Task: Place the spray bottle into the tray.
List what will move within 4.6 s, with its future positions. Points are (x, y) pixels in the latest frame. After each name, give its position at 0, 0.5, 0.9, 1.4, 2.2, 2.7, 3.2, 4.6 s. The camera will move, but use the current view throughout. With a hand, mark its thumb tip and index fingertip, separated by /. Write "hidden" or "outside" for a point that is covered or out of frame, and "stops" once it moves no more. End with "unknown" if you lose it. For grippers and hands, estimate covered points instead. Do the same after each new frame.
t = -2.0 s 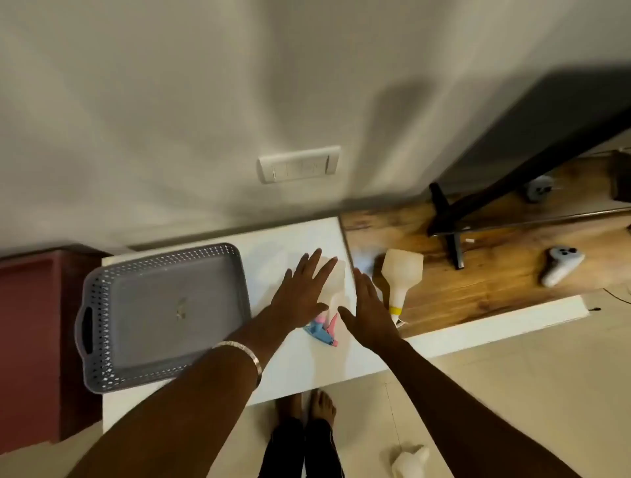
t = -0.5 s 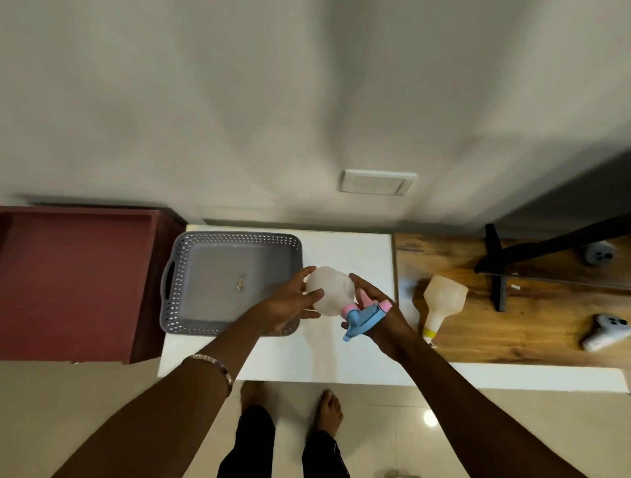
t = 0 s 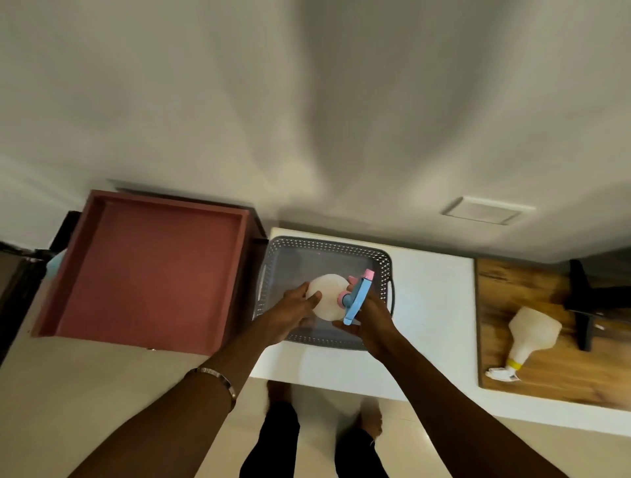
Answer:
spray bottle with blue head and pink collar: (337, 298) (289, 306) (285, 311) stops
left hand: (323, 294)/(321, 283) (282, 304)/(281, 292) (278, 304)/(276, 299) (274, 307)/(271, 303) (269, 314)/(268, 305) (247, 256)/(252, 250) (328, 242)/(327, 233) (537, 319)/(531, 315)
right hand: (338, 293)/(343, 284) (295, 294)/(300, 288) (293, 300)/(298, 293) (293, 302)/(298, 298) (291, 302)/(296, 298) (318, 291)/(329, 281) (403, 293)/(413, 278) (528, 338)/(549, 309)

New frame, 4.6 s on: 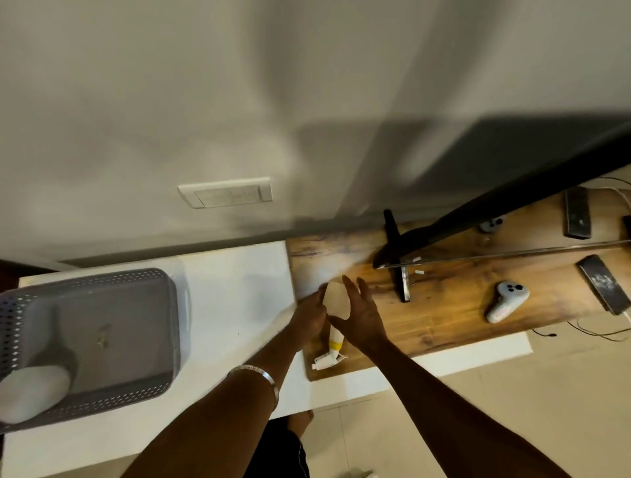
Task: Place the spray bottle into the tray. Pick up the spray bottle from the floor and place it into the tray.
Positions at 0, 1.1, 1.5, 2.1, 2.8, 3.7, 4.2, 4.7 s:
spray bottle with all-white head and yellow collar: (336, 309) (284, 328) (190, 312) (19, 317) (35, 326) stops
left hand: (326, 295)/(329, 290) (267, 311)/(274, 302) (160, 296)/(174, 296) outside outside/(14, 315) outside outside outside
right hand: (326, 318)/(346, 278) (295, 307)/(287, 314) (197, 286)/(189, 298) (10, 306)/(16, 308) (30, 320)/(51, 315) outside/(23, 306) outside outside

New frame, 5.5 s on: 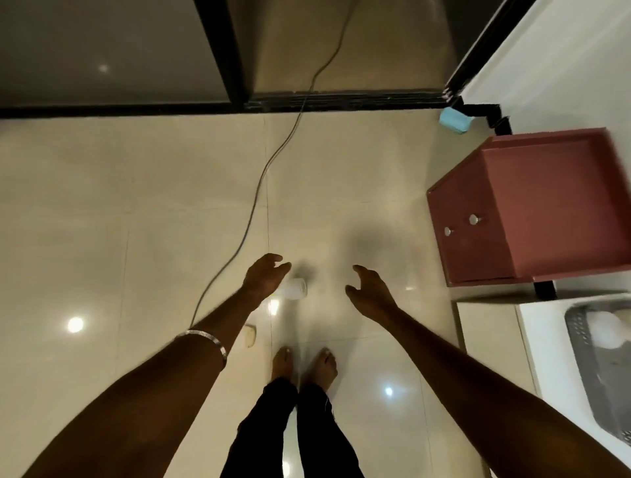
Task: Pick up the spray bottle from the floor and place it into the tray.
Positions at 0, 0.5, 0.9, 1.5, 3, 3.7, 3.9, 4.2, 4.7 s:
spray bottle with white head and yellow nozzle: (294, 288) (294, 288) (294, 288) (288, 286) (423, 286) outside outside outside outside
left hand: (291, 264)/(283, 261) (269, 287)/(267, 287) (279, 298)/(278, 298) (284, 295)/(285, 293) (419, 266)/(423, 264) outside outside outside outside
right hand: (348, 287)/(356, 265) (299, 284)/(306, 270) (288, 286)/(300, 272) (284, 285)/(296, 274) (445, 300)/(445, 283) outside outside outside outside

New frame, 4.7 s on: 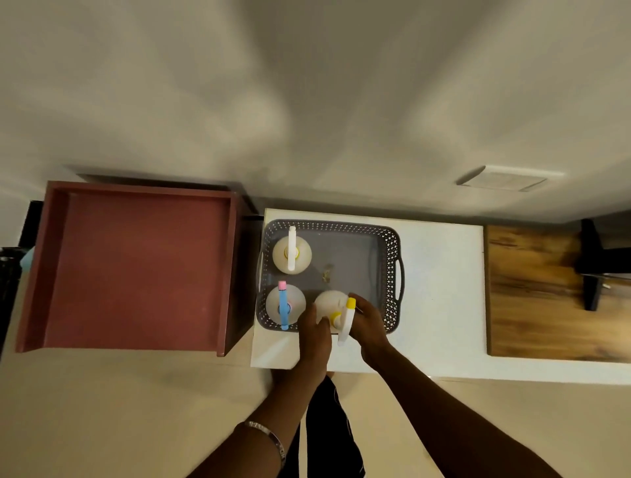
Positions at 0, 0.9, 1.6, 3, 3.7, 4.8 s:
left hand: (324, 315)/(314, 302) (316, 314)/(312, 304) (316, 368)/(302, 346) outside outside outside
right hand: (338, 313)/(336, 307) (335, 310)/(335, 295) (341, 360)/(347, 347) outside outside outside

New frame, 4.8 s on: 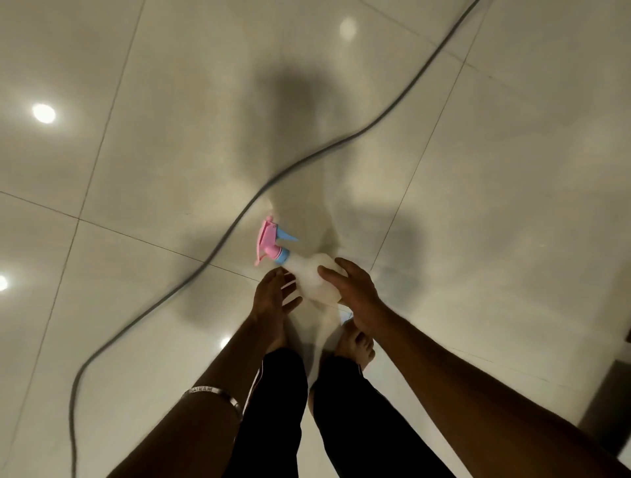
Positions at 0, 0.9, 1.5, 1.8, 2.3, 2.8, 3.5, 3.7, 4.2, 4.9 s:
spray bottle with pink head and blue collar: (312, 273) outside hidden hidden hidden hidden outside outside outside outside
left hand: (286, 272)/(294, 272) outside unknown
right hand: (320, 266)/(333, 259) outside unknown

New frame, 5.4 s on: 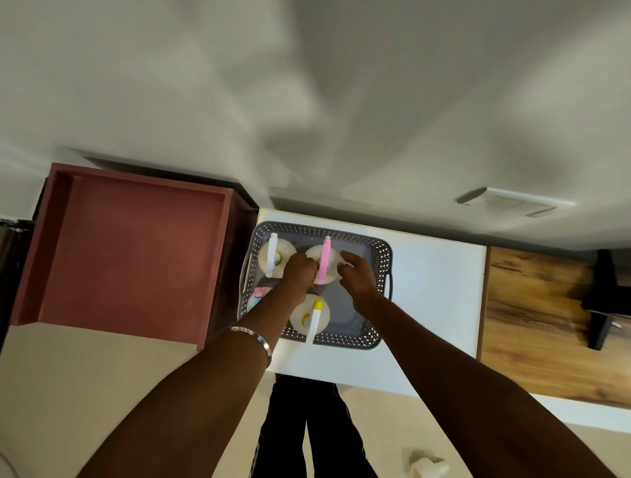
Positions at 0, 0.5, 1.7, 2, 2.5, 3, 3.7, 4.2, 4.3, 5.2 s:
left hand: (313, 263)/(314, 264) (315, 269)/(313, 262) outside outside outside outside outside outside outside outside
right hand: (340, 270)/(342, 256) (352, 281)/(351, 260) outside outside outside outside outside outside outside outside

